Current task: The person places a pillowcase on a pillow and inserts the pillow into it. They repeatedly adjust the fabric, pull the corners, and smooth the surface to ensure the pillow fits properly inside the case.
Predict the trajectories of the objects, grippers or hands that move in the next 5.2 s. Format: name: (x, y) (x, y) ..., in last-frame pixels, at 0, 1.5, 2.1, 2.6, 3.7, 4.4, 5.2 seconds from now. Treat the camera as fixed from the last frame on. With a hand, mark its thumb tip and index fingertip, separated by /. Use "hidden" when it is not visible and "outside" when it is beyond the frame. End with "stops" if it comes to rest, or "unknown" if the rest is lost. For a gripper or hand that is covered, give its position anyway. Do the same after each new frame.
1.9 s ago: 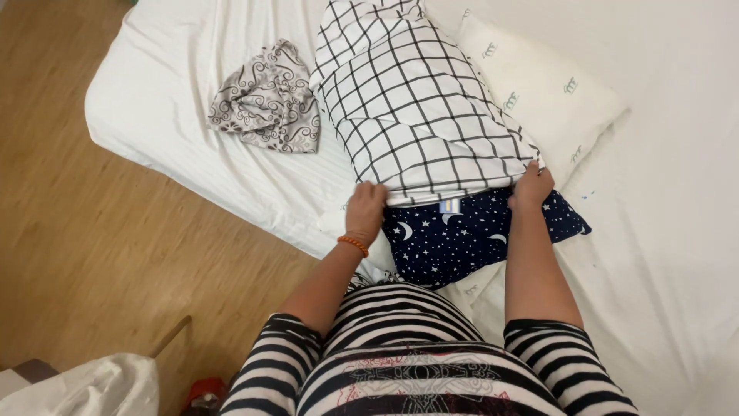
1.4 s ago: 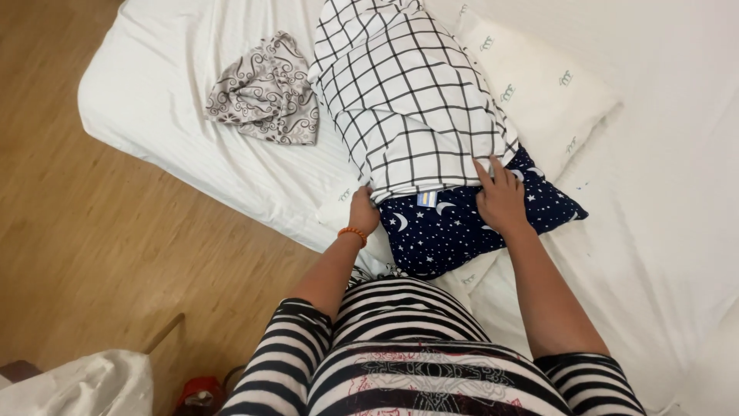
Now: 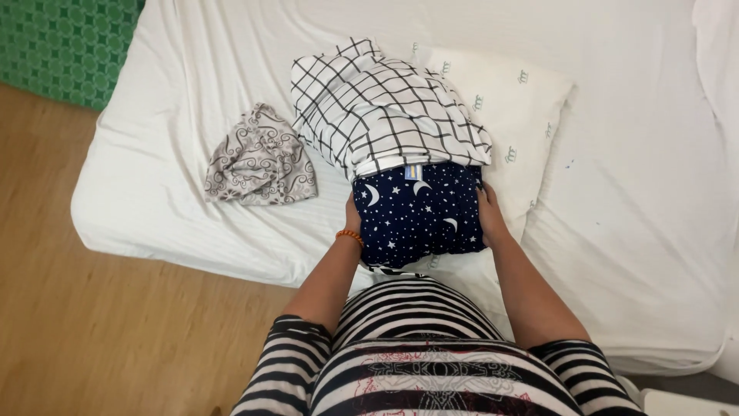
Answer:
white pillowcase with black grid pattern: (387, 110) (358, 206) (361, 166) (373, 138) (381, 187) (332, 164) (351, 179)
navy pillow with moons and stars: (418, 214) (371, 112) (346, 72) (289, 77) (387, 105) (360, 99) (404, 99)
left hand: (362, 189)/(377, 185) (292, 111)/(288, 96) (246, 89)/(244, 85) (163, 33)/(164, 23) (264, 63)/(288, 67) outside (309, 72)/(292, 40)
right hand: (477, 187)/(477, 180) (495, 105)/(472, 103) (490, 29)/(486, 24) unknown

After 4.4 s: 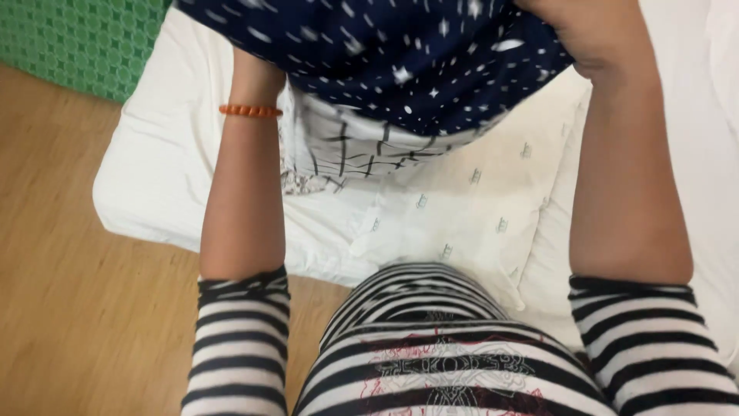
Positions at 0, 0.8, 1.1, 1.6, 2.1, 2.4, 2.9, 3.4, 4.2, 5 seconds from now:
white pillowcase with black grid pattern: (364, 144) (379, 163) (374, 165) (407, 133) (428, 145) (427, 162) (499, 122) (416, 157) (418, 153) (429, 170)
navy pillow with moons and stars: (398, 58) (433, 70) (429, 75) (364, 42) (433, 50) (443, 81) (413, 59) (488, 241) (497, 219) (500, 266)
left hand: outside (348, 64)/(336, 36) (329, 43)/(334, 42) (224, 21)/(226, 12) (321, 35)/(327, 32) (389, 32)/(397, 32) (265, 11)/(273, 7) (448, 253)/(445, 250) (464, 215)/(462, 201) (483, 223)/(483, 229)
right hand: outside (562, 49)/(529, 39) (498, 74)/(491, 75) (538, 12)/(521, 13) (574, 22)/outside (479, 118)/(497, 46) (550, 22)/(567, 9) (527, 215)/(515, 199) (482, 234)/(475, 214) (471, 224)/(466, 213)

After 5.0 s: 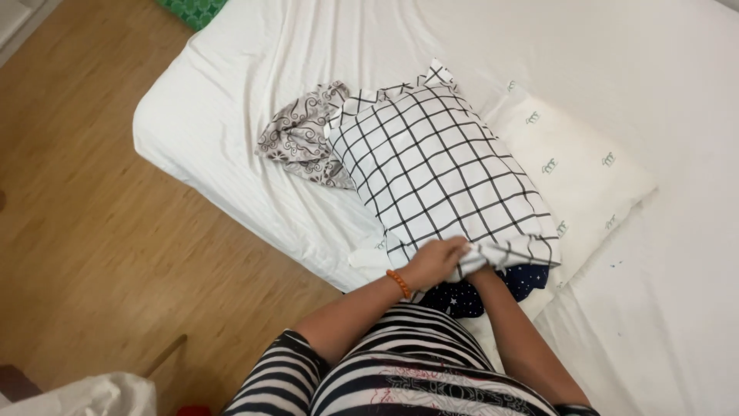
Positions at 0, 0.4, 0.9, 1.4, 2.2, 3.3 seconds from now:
white pillowcase with black grid pattern: (436, 173) (426, 172) (440, 190) (420, 183) (411, 157) (361, 189)
navy pillow with moons and stars: (468, 291) (459, 299) (479, 301) (443, 302) (414, 252) (349, 143)
left hand: (467, 250)/(465, 254) (482, 285)/(477, 284) (440, 249)/(442, 239) (426, 264)/(402, 243) (349, 177)/(337, 172) (313, 88)/(318, 80)
right hand: (457, 240)/(457, 226) (530, 234)/(516, 226) (546, 259)/(569, 261) (494, 235)/(492, 228) (512, 173)/(501, 164) (478, 149)/(485, 131)

